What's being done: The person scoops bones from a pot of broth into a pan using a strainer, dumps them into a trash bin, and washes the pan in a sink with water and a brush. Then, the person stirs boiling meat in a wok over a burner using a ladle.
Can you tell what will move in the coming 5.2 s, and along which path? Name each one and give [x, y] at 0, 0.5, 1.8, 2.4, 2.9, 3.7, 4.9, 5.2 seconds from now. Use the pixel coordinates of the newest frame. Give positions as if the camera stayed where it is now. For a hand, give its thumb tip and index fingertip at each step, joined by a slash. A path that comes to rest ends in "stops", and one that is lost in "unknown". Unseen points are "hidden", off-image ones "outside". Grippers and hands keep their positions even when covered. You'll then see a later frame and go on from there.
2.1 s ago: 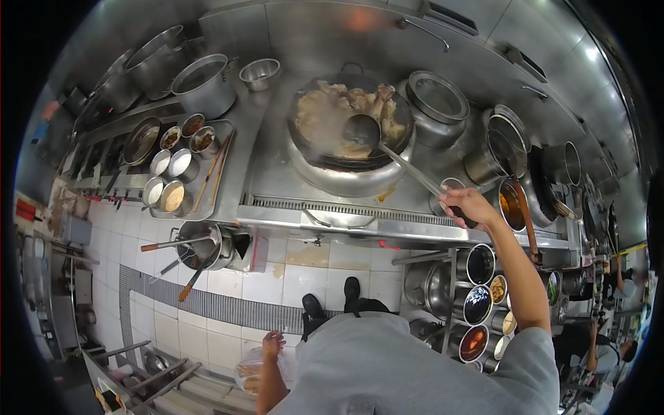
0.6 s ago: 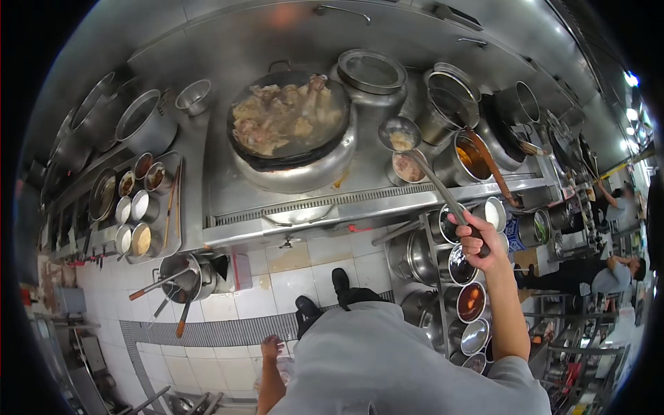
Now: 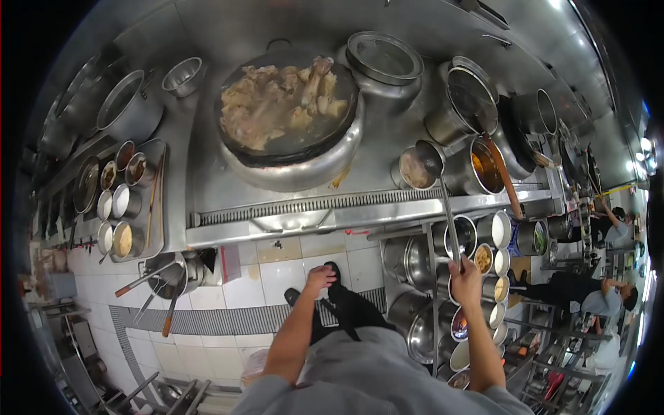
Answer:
long-handled metal ladle: [445, 199] [452, 186] [405, 67] [341, 58] [412, 61] [387, 64] [254, 142] [236, 124]
left hand: [328, 269]/[330, 267] [359, 234]/[364, 233] [277, 341]/[276, 338] [269, 349]/[268, 347] [277, 353]/[275, 351] [275, 345]/[273, 343] [262, 348]/[261, 345] [268, 355]/[267, 352]
right hand: [453, 262]/[457, 263] [477, 251]/[466, 250] [425, 76]/[414, 82] [358, 74]/[359, 83] [417, 95]/[424, 97] [421, 75]/[407, 82] [303, 187]/[310, 175] [290, 182]/[301, 180]

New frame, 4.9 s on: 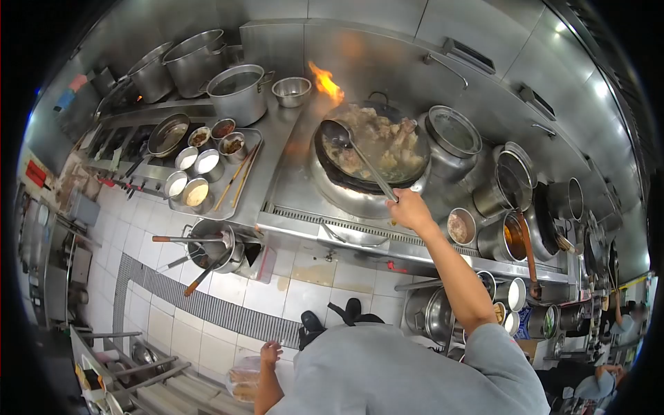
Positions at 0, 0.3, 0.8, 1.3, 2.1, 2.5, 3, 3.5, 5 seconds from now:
long-handled metal ladle: [364, 160] [364, 141] [384, 170] [404, 159] [398, 191] [420, 184] [486, 245] [469, 201] [344, 146]
right hand: [389, 202]/[394, 197] [388, 192]/[393, 194] [406, 224]/[412, 218] [440, 214]/[443, 198] [425, 229]/[421, 232] [457, 225]/[443, 228] [498, 276]/[490, 277] [473, 263]/[471, 258] [328, 186]/[332, 185]

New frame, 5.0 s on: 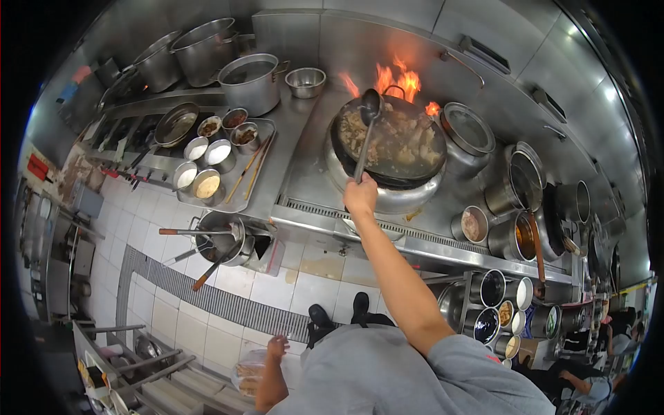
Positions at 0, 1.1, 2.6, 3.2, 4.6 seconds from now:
long-handled metal ladle: [366, 140] [343, 133] [414, 147] [431, 135] [452, 138]
left hand: [285, 338]/[285, 336] [282, 340]/[281, 339] [287, 328]/[286, 325] [311, 349]/[309, 348] [293, 335]/[292, 334]
right hand: [350, 180]/[352, 180] [323, 170]/[333, 169] [476, 179]/[472, 160] [493, 137]/[481, 126] [505, 182]/[503, 164]

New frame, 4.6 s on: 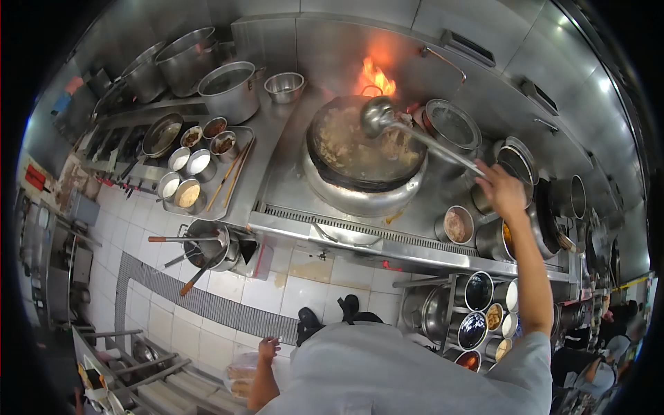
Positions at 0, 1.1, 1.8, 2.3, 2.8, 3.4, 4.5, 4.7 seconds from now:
long-handled metal ladle: [420, 137] [376, 141] [374, 143] [368, 138] [364, 143] [357, 162] [386, 114] [386, 121]
left hand: [276, 339]/[275, 337] [263, 337]/[263, 334] [269, 352]/[269, 352] [266, 337]/[265, 335] [271, 347]/[270, 346] [273, 347]/[273, 346] [268, 344]/[266, 342] [273, 350]/[272, 350]
right hand: [480, 181]/[478, 162] [421, 175]/[421, 158] [388, 174]/[390, 177] [391, 175]/[397, 173] [385, 176]/[388, 185] [379, 211]/[384, 207] [400, 147]/[405, 151] [410, 147]/[415, 150]

